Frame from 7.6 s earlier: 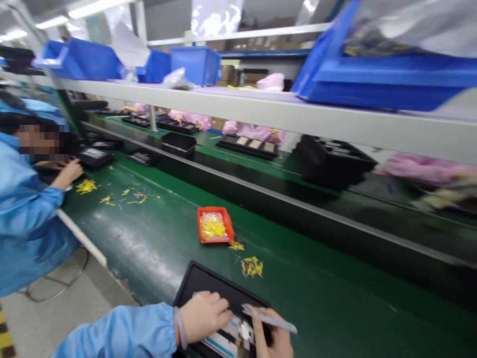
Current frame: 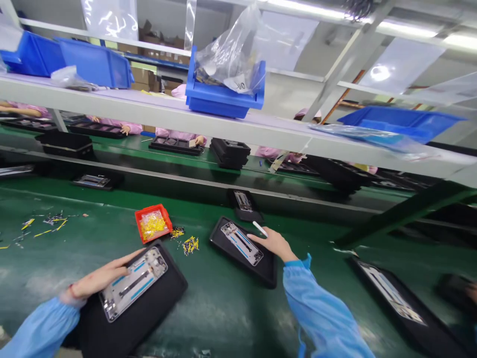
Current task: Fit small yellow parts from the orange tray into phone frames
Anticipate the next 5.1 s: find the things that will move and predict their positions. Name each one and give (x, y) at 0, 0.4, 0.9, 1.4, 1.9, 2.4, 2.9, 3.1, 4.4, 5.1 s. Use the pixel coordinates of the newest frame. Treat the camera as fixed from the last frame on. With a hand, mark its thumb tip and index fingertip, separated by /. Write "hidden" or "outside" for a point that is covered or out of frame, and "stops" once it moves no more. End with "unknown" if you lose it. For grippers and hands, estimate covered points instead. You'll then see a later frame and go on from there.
black tray with phone frame: (243, 251) (260, 268) (254, 269) (246, 252) stops
black tray with phone frame: (130, 298) (154, 308) (161, 292) stops
silver tweezers: (260, 229) (277, 258) (249, 287) (234, 260) (182, 228) (180, 227) (187, 235) (178, 221) (167, 220) (166, 220)
left hand: (133, 275)/(149, 256) (163, 279)/(182, 271) (175, 257)/(179, 250) (177, 248)/(177, 251) (164, 229)/(162, 235) (165, 224)/(162, 231) (167, 222)/(163, 226) (167, 221)/(164, 226) (153, 219)/(156, 221) (156, 222)/(162, 222)
right hand: (249, 234)/(258, 238) (272, 258)/(276, 270) (246, 281)/(267, 281) (231, 258)/(240, 248) (170, 234)/(173, 231) (168, 232)/(171, 232) (182, 240)/(182, 243) (173, 227)/(171, 232) (168, 226)/(163, 224) (167, 224)/(163, 221)

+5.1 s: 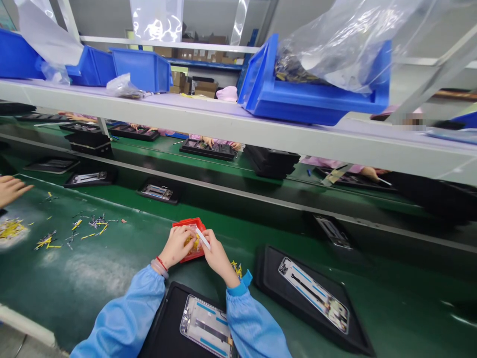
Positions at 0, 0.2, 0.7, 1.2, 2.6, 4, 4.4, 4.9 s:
silver tweezers: (202, 238) (205, 237) (202, 239) (211, 235) (238, 312) (257, 333) (256, 335) (253, 349)
small strip part with yellow backing: hidden (195, 235) (196, 238) (193, 231) hidden (217, 326) stops
left hand: (191, 239)/(196, 239) (191, 237)/(194, 239) (190, 239)/(194, 240) (190, 229)/(190, 232) (203, 354)/outside (214, 338)/(219, 350) stops
right hand: (202, 243)/(199, 238) (201, 240)/(198, 240) (202, 241)/(196, 242) (202, 237)/(197, 235) (235, 308)/(229, 315) (242, 339)/(242, 335) (240, 340)/(240, 337) (237, 345)/(235, 347)

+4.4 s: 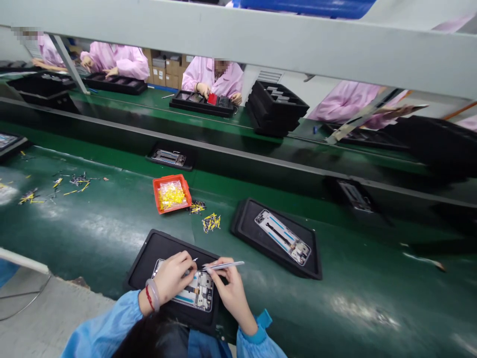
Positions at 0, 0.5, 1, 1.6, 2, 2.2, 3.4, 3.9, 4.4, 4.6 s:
silver tweezers: (225, 265) (221, 274) (221, 274) (222, 265) (220, 269) (219, 268) (212, 268) (213, 267) (212, 269) (210, 269)
left hand: (191, 267)/(194, 275) (192, 268)/(196, 274) (195, 277)/(197, 276) (186, 269)/(191, 271) (185, 267)/(189, 272) (186, 266)/(189, 272) (183, 271)/(187, 274) (179, 278)/(188, 272) stops
right hand: (210, 268)/(212, 266) (208, 272)/(207, 272) (207, 272)/(204, 272) (205, 268)/(210, 262) (205, 269)/(208, 265) (205, 269)/(208, 266) (200, 267)/(202, 268) (200, 266)/(203, 267) (200, 266)/(201, 269) (199, 266)/(200, 269)

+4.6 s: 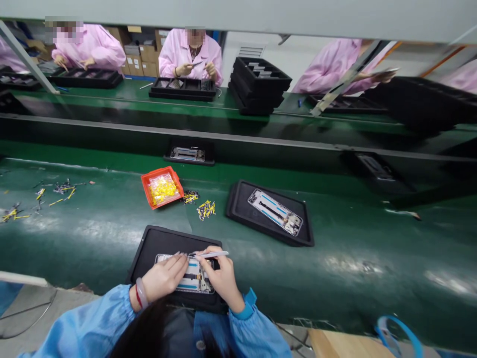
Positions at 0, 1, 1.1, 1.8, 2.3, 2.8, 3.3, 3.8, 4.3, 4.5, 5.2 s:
silver tweezers: (210, 255) (212, 255) (212, 255) (216, 257) (216, 257) (215, 257) (214, 260) (213, 260) (213, 259) (214, 258) (218, 262)
left hand: (180, 270)/(189, 261) (182, 271)/(190, 261) (182, 270)/(189, 261) (182, 265)/(189, 261) (183, 266)/(189, 261) (182, 266)/(189, 261) (183, 267)/(189, 261) (183, 268)/(190, 262) (188, 267)/(191, 261) (188, 265)/(189, 262) (183, 261)/(188, 262)

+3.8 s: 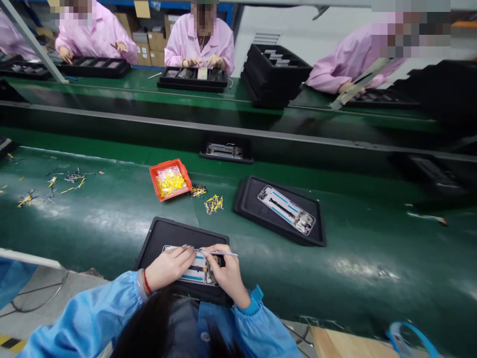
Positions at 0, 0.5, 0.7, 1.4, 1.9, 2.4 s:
left hand: (189, 260)/(196, 254) (194, 260)/(196, 254) (194, 258)/(194, 255) (189, 253)/(194, 254) stops
right hand: (206, 250)/(206, 254) (207, 250)/(206, 254) (207, 250)/(206, 254) (211, 252)/(211, 256) (208, 254)/(203, 257) (215, 249)/(212, 246)

